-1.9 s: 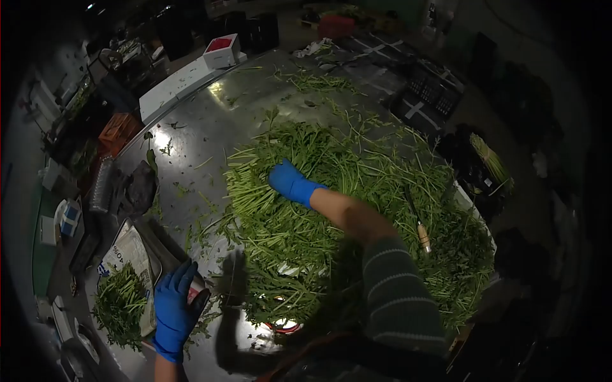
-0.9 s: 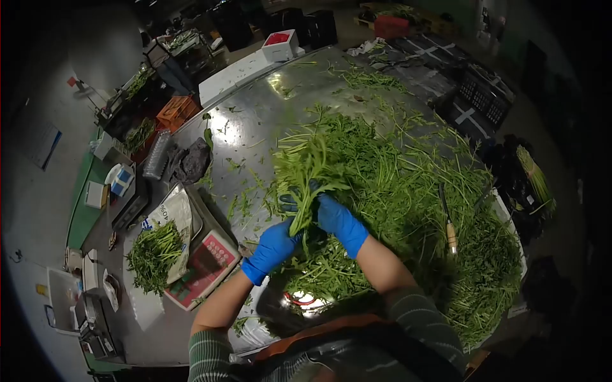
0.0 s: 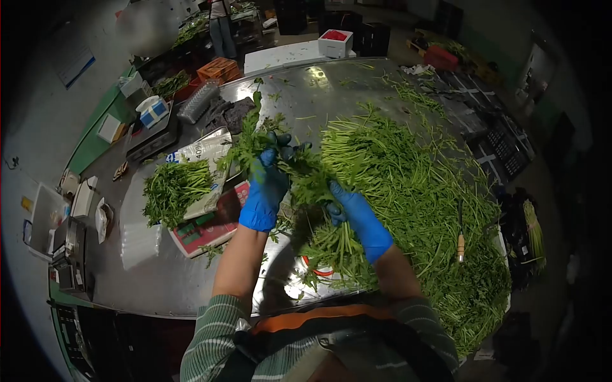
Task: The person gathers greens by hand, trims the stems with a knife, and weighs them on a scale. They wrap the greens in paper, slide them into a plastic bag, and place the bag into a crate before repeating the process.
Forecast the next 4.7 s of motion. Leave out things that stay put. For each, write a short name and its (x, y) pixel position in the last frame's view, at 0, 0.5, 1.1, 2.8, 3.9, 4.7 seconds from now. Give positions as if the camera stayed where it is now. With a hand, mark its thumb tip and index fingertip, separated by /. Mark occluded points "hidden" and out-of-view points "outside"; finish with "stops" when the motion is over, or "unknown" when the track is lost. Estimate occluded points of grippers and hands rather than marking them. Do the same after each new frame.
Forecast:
white printed wrapping sheet: (206, 164) (206, 164) (206, 164) (206, 164) (206, 164) (201, 177)
bunch of trimmed greens: (178, 189) (178, 189) (178, 189) (178, 189) (184, 190) (211, 174)
handful of leafy greens: (296, 177) (283, 161) (293, 167) (245, 149) hidden hidden
left hand: (260, 141)/(276, 135) (262, 125)/(278, 124) (258, 125)/(278, 123) (240, 137)/(244, 137) (152, 190)/(140, 164) (190, 168)/(185, 156)
right hand: (328, 182)/(322, 191) (336, 176)/(328, 178) (329, 140)/(322, 147) (333, 186)/(329, 169) (184, 224)/(173, 205) (206, 164)/(213, 162)

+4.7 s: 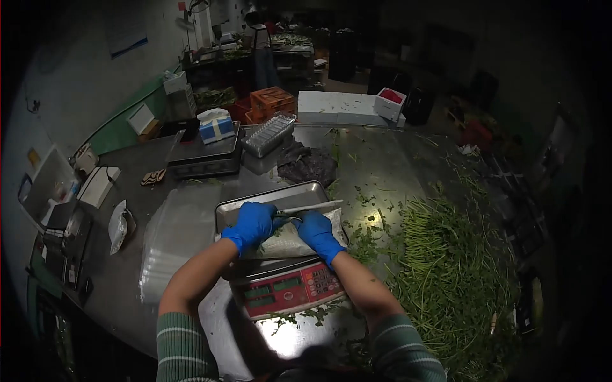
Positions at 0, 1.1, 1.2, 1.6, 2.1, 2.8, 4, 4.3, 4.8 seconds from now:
white printed wrapping sheet: (285, 234) (87, 302) (92, 304) (109, 304) (124, 316) (142, 297) (110, 279) (124, 54) (206, 242)
bunch of trimmed greens: (279, 224) (114, 323) (120, 323) (138, 307) (149, 310) (166, 313) (125, 286) (126, 283) (157, 309)
clear plastic bag: hidden (175, 241) (173, 241) (150, 249) (140, 274) (143, 292) (117, 302) (114, 293) (148, 320)
left hand: (284, 225)/(274, 205) (111, 329)/(98, 308) (113, 330)/(102, 308) (127, 322)/(124, 303) (140, 318)/(132, 302) (141, 334)/(136, 320) (92, 293)/(98, 278) (84, 265)/(90, 248) (168, 342)/(161, 321)
right hand: (294, 221)/(301, 220) (181, 250)/(183, 249) (180, 248)/(183, 248) (153, 260)/(155, 258) (132, 292)/(132, 290) (171, 314)/(171, 300) (125, 289)/(113, 289) (120, 117)/(123, 98) (199, 317)/(189, 309)

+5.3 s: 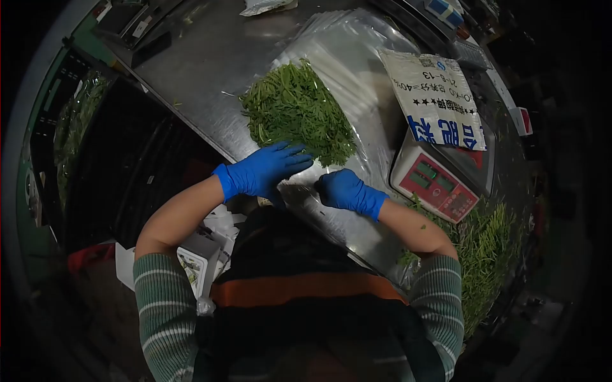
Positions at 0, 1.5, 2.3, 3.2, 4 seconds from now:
white printed wrapping sheet: (435, 100) (435, 100) (435, 92) (469, 130) (490, 148)
bunch of trimmed greens: (297, 113) (281, 120) (61, 86) hidden hidden
clear plastic bag: (299, 124) (282, 122) (61, 86) hidden hidden
left hand: (283, 199)/(311, 162) (257, 148)/(255, 111) (48, 113)/(57, 107) (421, 111)/(425, 79) (499, 253)/(502, 243)
right hand: (322, 193)/(324, 190) (302, 145)/(304, 140) (414, 73)/(412, 65) (468, 189)/(477, 178) (496, 237)/(499, 230)

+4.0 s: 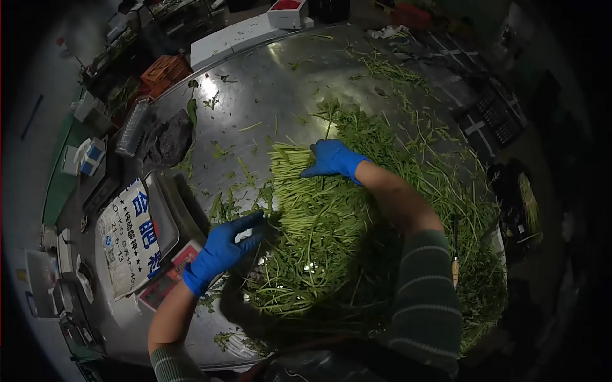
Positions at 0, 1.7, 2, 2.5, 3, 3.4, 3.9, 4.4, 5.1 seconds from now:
curved knife with wooden handle: (455, 265) (455, 265) (455, 265) (455, 265) (455, 265) (455, 265) (453, 254) (477, 347) (482, 312)
large bunch of long-stemmed greens: (316, 186) (336, 186) (308, 66) (310, 227) (356, 275) (339, 350) (449, 302) (501, 304) (487, 302)
left hand: (262, 241)/(261, 217) (314, 227)/(314, 201) (286, 176)/(293, 161) (307, 286)/(303, 256) (288, 355)/(301, 334) (292, 363)/(350, 367) (423, 313)/(442, 277) (499, 297)/(501, 290) (484, 297)/(489, 292)
right hand: (304, 174)/(314, 147) (333, 210)/(324, 198) (354, 197)/(339, 194) (315, 266)/(312, 244) (334, 308)/(325, 297) (327, 375)/(322, 372) (446, 271)/(457, 263) (469, 356)/(472, 354) (482, 326)/(482, 328)

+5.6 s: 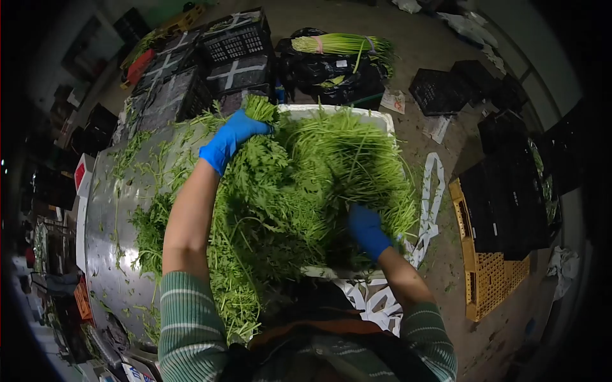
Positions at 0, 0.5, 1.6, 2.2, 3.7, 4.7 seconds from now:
curved knife with wooden handle: (344, 199) (351, 200) (351, 200) (351, 200) hidden (201, 275)
large bunch of long-stemmed greens: (258, 162) (221, 203) (219, 239) (233, 182) (279, 255) hidden
heap of loose greens: (215, 248) (215, 248) (215, 248) (215, 248) (180, 254) (169, 254)
red-handled scissors: hidden hidden hidden hidden (191, 326) (122, 336)
left hand: (272, 128)/(264, 122) (222, 185)/(214, 168) (186, 240)/(170, 213) (141, 252)/(144, 244) (221, 291)/(195, 275) (111, 339)/(112, 338)
right hand: (349, 214)/(353, 211) (217, 236)/(219, 190) (216, 221)/(211, 195) (225, 186)/(228, 169) (263, 292)/(259, 283) (204, 298)/(205, 294)

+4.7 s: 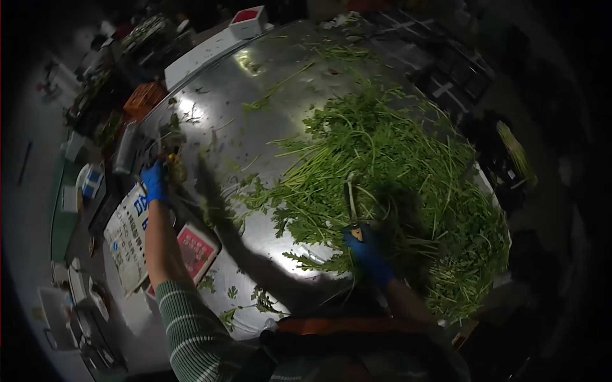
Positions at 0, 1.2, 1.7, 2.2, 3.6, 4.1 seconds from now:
curved knife with wooden handle: (353, 212) (494, 275) (477, 276) hidden hidden hidden
heap of loose greens: (359, 172) (457, 246) (448, 249) (448, 249) (451, 242) (434, 247)
red-handled scissors: (172, 164) (181, 177) stops
white foam box: (469, 248) (469, 248) (469, 248) (469, 248) (469, 248) (456, 252)
left hand: (159, 156)/(161, 156) (458, 264)/(461, 250) (419, 285)/(417, 270) (243, 204)/(222, 191) (450, 236)/(452, 217) (426, 288)/(426, 281)
right hand: (349, 235)/(349, 232) (464, 280)/(468, 276) (443, 274)/(444, 259) (313, 290)/(298, 272) (481, 262)/(490, 251) (449, 304)/(451, 298)

